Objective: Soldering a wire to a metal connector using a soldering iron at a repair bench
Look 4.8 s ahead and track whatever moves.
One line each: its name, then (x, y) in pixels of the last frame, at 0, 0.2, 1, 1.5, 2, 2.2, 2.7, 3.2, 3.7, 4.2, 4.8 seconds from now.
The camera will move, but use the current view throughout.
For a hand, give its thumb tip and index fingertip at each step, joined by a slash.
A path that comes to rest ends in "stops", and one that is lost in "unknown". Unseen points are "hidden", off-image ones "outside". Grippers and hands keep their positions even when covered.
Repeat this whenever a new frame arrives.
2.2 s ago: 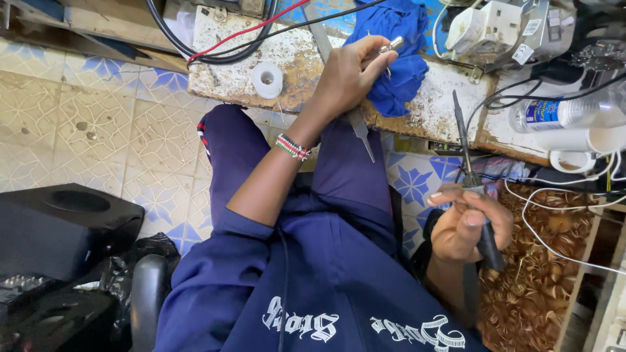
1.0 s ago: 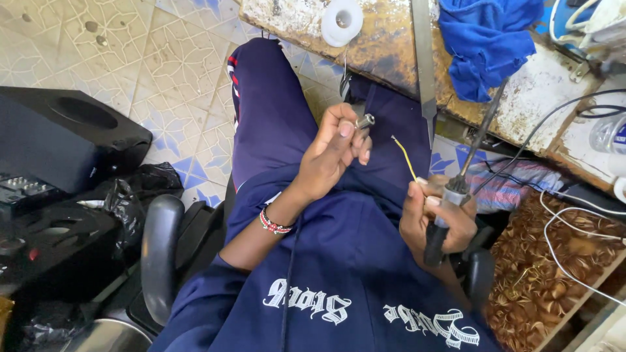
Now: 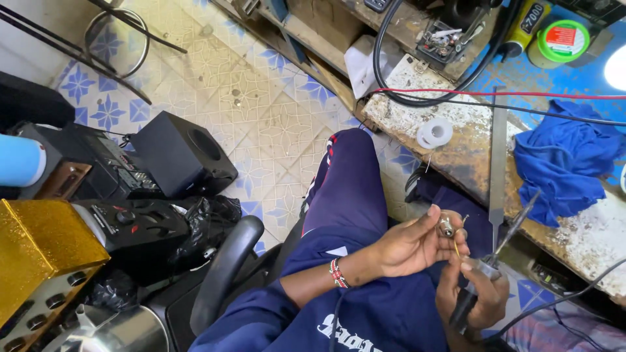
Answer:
soldering iron: (488, 262) (491, 264) (495, 256) (498, 254) (524, 258) (516, 253) (505, 247) stops
small light bulb with metal base: (446, 228) (445, 226) (443, 256) (450, 261) (467, 253) (462, 249) (455, 247) (447, 244) stops
short yellow wire: (456, 242) (446, 247) (419, 266) (429, 274) (403, 220) (403, 220) (413, 218) (420, 214) (422, 213) (415, 222) (423, 225)
left hand: (434, 209)/(457, 227) (433, 212)/(459, 222) (445, 235)/(450, 259) (438, 236)/(452, 262) (418, 231)/(426, 226) (417, 228)/(425, 224) (424, 235)/(429, 238) (421, 225)/(429, 233) (421, 226)/(427, 234) (433, 242)/(434, 234) (434, 233)/(440, 229)
right hand: (460, 255)/(467, 271) (441, 262)/(468, 272) (438, 256)/(462, 265) (437, 256)/(466, 265) (455, 258)/(486, 267) (449, 249)/(479, 260) (443, 243)/(470, 254) (441, 250)/(470, 256) (438, 252)/(467, 260) (438, 245)/(469, 251) (436, 247)/(466, 252)

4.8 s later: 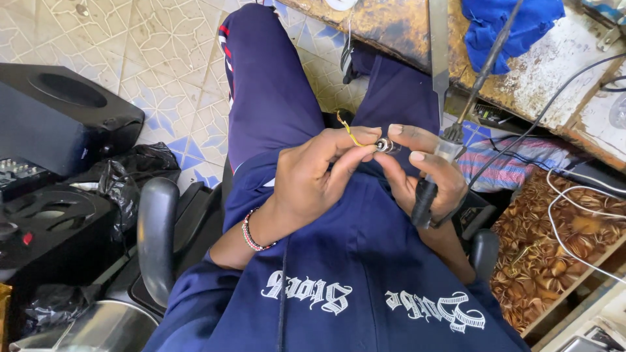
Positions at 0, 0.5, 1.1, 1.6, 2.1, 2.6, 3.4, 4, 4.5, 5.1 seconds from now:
soldering iron: (454, 133) (455, 134) (459, 130) (452, 124) (458, 125) (493, 124) (468, 166) (459, 166) (462, 165) (473, 171)
small light bulb with metal base: (385, 146) (385, 147) (392, 146) (384, 143) (383, 140) (389, 78) (399, 69) stops
short yellow wire: (351, 135) (349, 130) (340, 117) (338, 124) (334, 118) (345, 55) (355, 54) (354, 55) (348, 59) (350, 59)
left hand: (367, 142)/(374, 134) (368, 144)/(374, 136) (355, 132)/(363, 133) (361, 140)/(367, 135) (352, 129)/(362, 125) (369, 69)/(375, 68) (381, 74)/(382, 76) (376, 76)/(381, 75) (378, 78)/(379, 76) (381, 82)/(378, 82)
right hand: (374, 153)/(410, 152) (374, 152)/(414, 153) (379, 149)/(418, 151) (373, 142)/(410, 140) (368, 154)/(416, 140) (442, 164)/(463, 149) (484, 199)/(484, 181) (475, 200)/(475, 179) (478, 199)/(477, 176) (496, 208)/(498, 182)

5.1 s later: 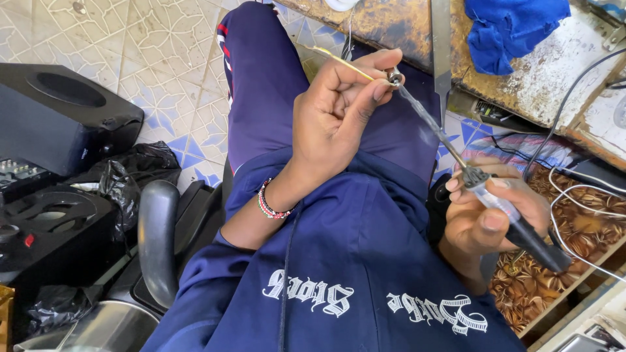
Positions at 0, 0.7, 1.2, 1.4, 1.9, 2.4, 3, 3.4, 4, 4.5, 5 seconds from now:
soldering iron: (473, 177) (467, 184) (461, 184) (458, 184) (463, 185) (471, 190) (469, 191) (457, 187) (448, 186) (465, 187) (469, 163)
small light bulb with metal base: (394, 76) (395, 77) (392, 77) (392, 76) (393, 78) (389, 73) (374, 58) (360, 53) (355, 53) (336, 65) (380, 121)
short yellow wire: (348, 65) (341, 74) (339, 77) (339, 78) (339, 75) (347, 65) (355, 78) (355, 85) (348, 83) (291, 68) (335, 97)
left hand: (380, 87)/(377, 88) (382, 89)/(383, 89) (380, 87)/(383, 83) (380, 86)/(382, 82) (377, 87)/(382, 82) (379, 88)/(380, 81) (383, 96)/(382, 88) (380, 94)/(370, 96) (376, 91)/(369, 87) (331, 92)/(330, 83) (361, 123)/(365, 123)
right hand: (497, 215)/(499, 188) (481, 222)/(479, 198) (471, 226)/(468, 199) (470, 225)/(466, 203) (474, 224)/(471, 198) (487, 233)/(488, 205) (489, 231)/(486, 205) (468, 230)/(468, 202) (460, 227)/(458, 201) (479, 231)/(476, 198) (462, 200)/(454, 186)

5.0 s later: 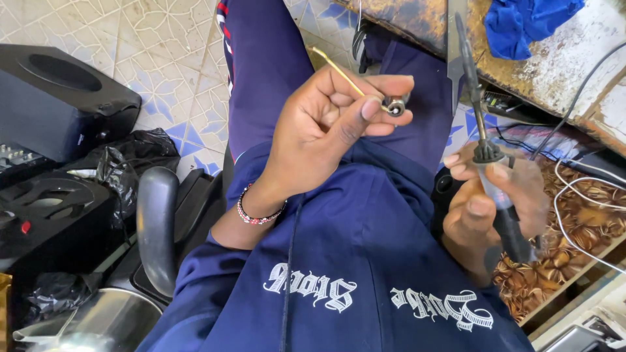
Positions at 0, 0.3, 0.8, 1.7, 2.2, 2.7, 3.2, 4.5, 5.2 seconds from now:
soldering iron: (486, 153) (487, 162) (492, 176) (518, 172) (508, 132) (510, 126) (496, 146) (503, 138) (516, 138)
small light bulb with metal base: (395, 105) (396, 107) (402, 104) (412, 123) (432, 110) (431, 111) (414, 131) (411, 140) (415, 145)
short yellow wire: (347, 78) (344, 78) (351, 78) (363, 95) (391, 113) (392, 142) (357, 133) (339, 104) (338, 131)
left hand: (375, 107)/(378, 107) (378, 111)/(375, 110) (384, 116)/(378, 113) (396, 131)/(399, 122) (423, 147)/(425, 132) (423, 147)/(414, 137) (398, 137)/(384, 133) (384, 121)/(378, 128) (381, 131)/(366, 133)
right hand: (478, 191)/(467, 176) (485, 211)/(497, 177) (499, 226)/(509, 195) (487, 201)/(469, 177) (432, 155)/(470, 173) (429, 152)/(464, 169) (423, 180)/(459, 174) (404, 161)/(458, 176) (419, 175)/(478, 173)

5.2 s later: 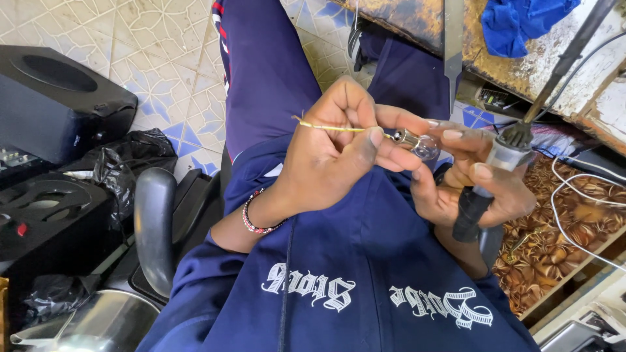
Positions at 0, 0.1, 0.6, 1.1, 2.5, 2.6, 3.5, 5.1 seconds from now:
soldering iron: (516, 135) (516, 135) (546, 175) (560, 263) (536, 240) (536, 240) (535, 244) (539, 65)
small light bulb with metal base: (416, 143) (415, 143) (404, 141) (407, 146) (403, 139) (402, 140) (403, 139) (401, 154)
short yellow wire: (338, 129) (338, 132) (341, 146) (361, 177) (362, 190) stops
left hand: (382, 129)/(367, 131) (382, 132)/(367, 133) (377, 141)/(360, 137) (388, 152)/(374, 155) (381, 155)/(374, 155) (381, 155)/(374, 156) (383, 155)/(376, 158) (392, 168)/(379, 162)
right hand: (419, 173)/(479, 170) (419, 172)/(479, 169) (496, 211)/(475, 168) outside/(570, 274) (615, 311)/(580, 257) (617, 314)/(579, 257) (617, 329)/(577, 266) (575, 85)/(568, 65)

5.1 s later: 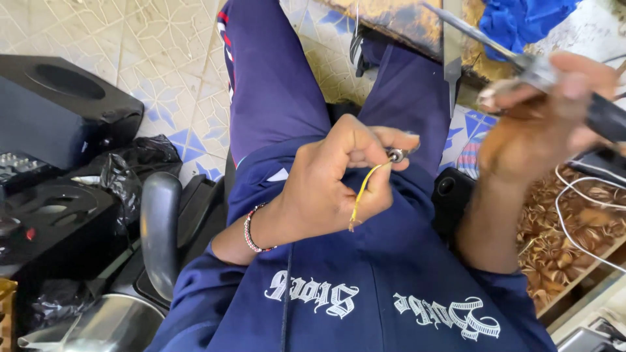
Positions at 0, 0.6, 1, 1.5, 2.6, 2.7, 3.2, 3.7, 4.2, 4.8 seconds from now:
soldering iron: (533, 68) (447, 58) (443, 58) (445, 53) (562, 234) (555, 236) (537, 224) (533, 227) (536, 228) (552, 233)
small light bulb with metal base: (399, 154) (401, 168) (399, 169) (398, 169) (390, 176) (393, 176) (395, 173) (392, 174) stops
short yellow wire: (363, 188) (364, 189) (364, 187) (367, 182) (340, 178) (344, 180) (350, 178) (349, 180) (347, 185) (345, 188)
left hand: (390, 168)/(378, 162) (386, 179)/(374, 174) (387, 180)/(373, 173) (386, 185)/(375, 172) (368, 178)/(354, 176) (373, 179)/(358, 176) (376, 178)/(363, 174) (375, 179)/(363, 174) (373, 184)/(363, 177) (372, 185)/(364, 178)
right hand: (568, 87)/(561, 68) (493, 51)/(457, 53) (490, 50)/(458, 52) (480, 55)/(458, 58) outside/(602, 251) outside/(596, 250) (625, 290)/(571, 237) (622, 294)/(572, 240) (625, 301)/(575, 238) outside/(567, 242)

